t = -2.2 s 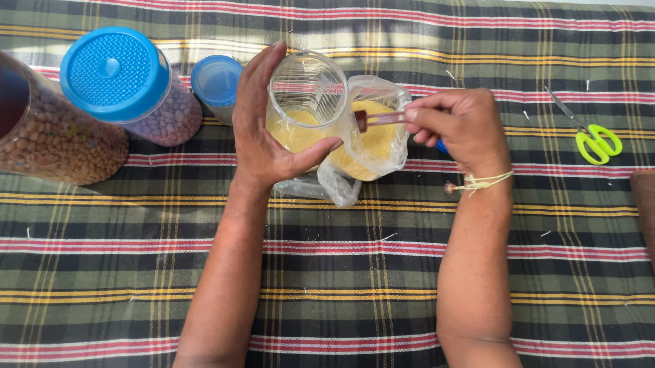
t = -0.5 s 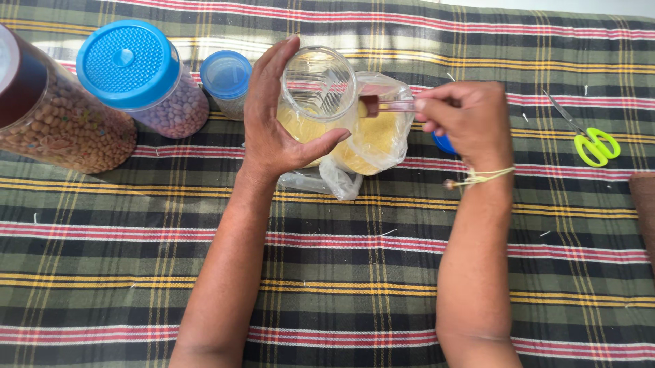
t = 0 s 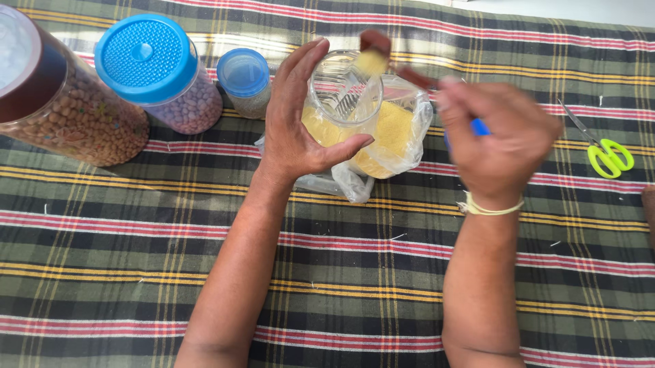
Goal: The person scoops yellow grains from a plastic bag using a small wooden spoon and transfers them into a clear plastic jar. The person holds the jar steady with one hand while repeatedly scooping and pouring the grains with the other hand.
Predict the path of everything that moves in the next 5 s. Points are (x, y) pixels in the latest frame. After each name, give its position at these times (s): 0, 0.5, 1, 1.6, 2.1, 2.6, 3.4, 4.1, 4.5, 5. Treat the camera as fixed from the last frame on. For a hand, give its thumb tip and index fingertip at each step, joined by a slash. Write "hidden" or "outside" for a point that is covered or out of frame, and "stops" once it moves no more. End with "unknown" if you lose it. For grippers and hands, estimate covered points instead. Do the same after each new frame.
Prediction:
small reddish-brown spoon: (402, 67) (411, 109) (412, 107) (376, 83) (395, 117) (429, 95) (427, 98) (426, 98) (374, 83) (414, 119)
right hand: (446, 86)/(451, 79) (437, 104)/(439, 98) (447, 101)/(446, 97) (419, 99)/(425, 91) (416, 112)/(417, 106) (471, 94)/(468, 90) (458, 99)/(461, 92) (467, 97)/(465, 94) (411, 104)/(417, 96) (441, 119)/(441, 113)

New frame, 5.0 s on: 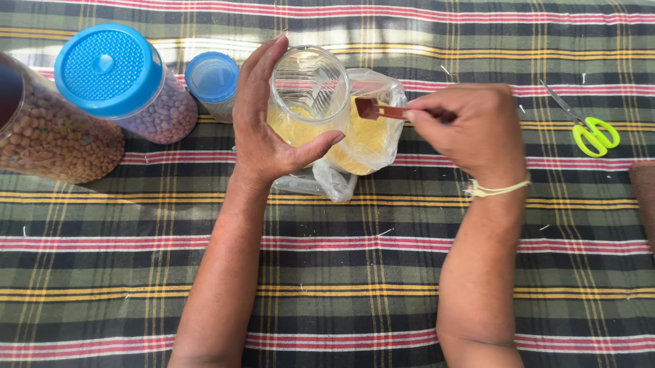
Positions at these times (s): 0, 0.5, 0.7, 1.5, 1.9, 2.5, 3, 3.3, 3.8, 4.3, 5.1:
small reddish-brown spoon: (388, 111) (368, 111) (380, 105) (398, 65) (371, 113) (405, 68) (379, 74) (388, 111) (388, 105) (334, 85) (362, 116)
right hand: (415, 110)/(414, 104) (386, 108)/(388, 101) (406, 100)/(407, 98) (441, 82)/(449, 76) (385, 112)/(386, 105) (449, 77)/(452, 70) (424, 90)/(430, 86) (410, 108)/(412, 101) (421, 102)/(421, 96) (372, 110)/(375, 104) (379, 116)/(380, 106)

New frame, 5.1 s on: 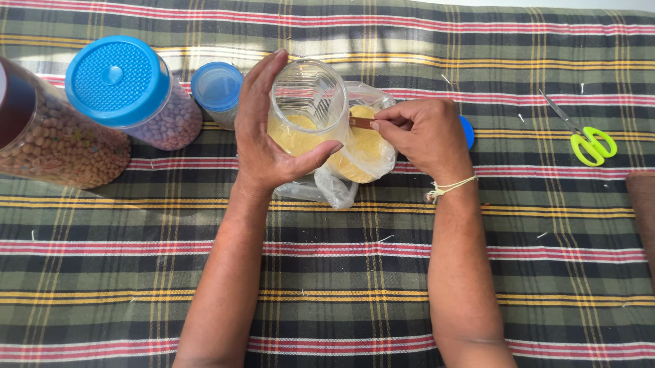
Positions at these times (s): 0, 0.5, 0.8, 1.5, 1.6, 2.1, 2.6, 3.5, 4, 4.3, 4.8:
small reddish-brown spoon: (361, 123) (399, 101) (385, 71) (383, 122) (373, 122) (391, 106) (337, 91) (378, 122) (366, 80) (389, 71) (364, 126)
right hand: (378, 123)/(379, 113) (435, 102)/(435, 97) (426, 90)/(430, 80) (404, 120)/(406, 112) (390, 120)/(391, 113) (427, 103)/(426, 98) (372, 111)/(378, 101) (401, 117)/(402, 112) (409, 99)/(419, 95) (425, 89)/(434, 83) (378, 125)/(382, 121)

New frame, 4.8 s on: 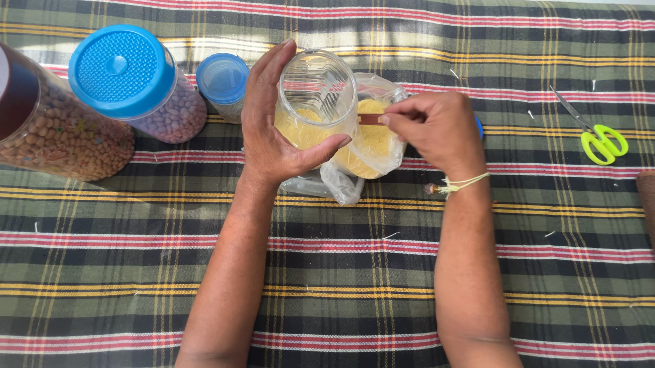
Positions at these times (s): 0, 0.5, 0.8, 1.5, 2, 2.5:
small reddish-brown spoon: (372, 120) (421, 74) (352, 79) (367, 127) (415, 79) (383, 72)
right hand: (387, 119)/(391, 115) (469, 82)/(469, 74) (390, 103)/(395, 95) (377, 125)/(381, 117) (459, 86)/(461, 80) (428, 96)/(436, 87)

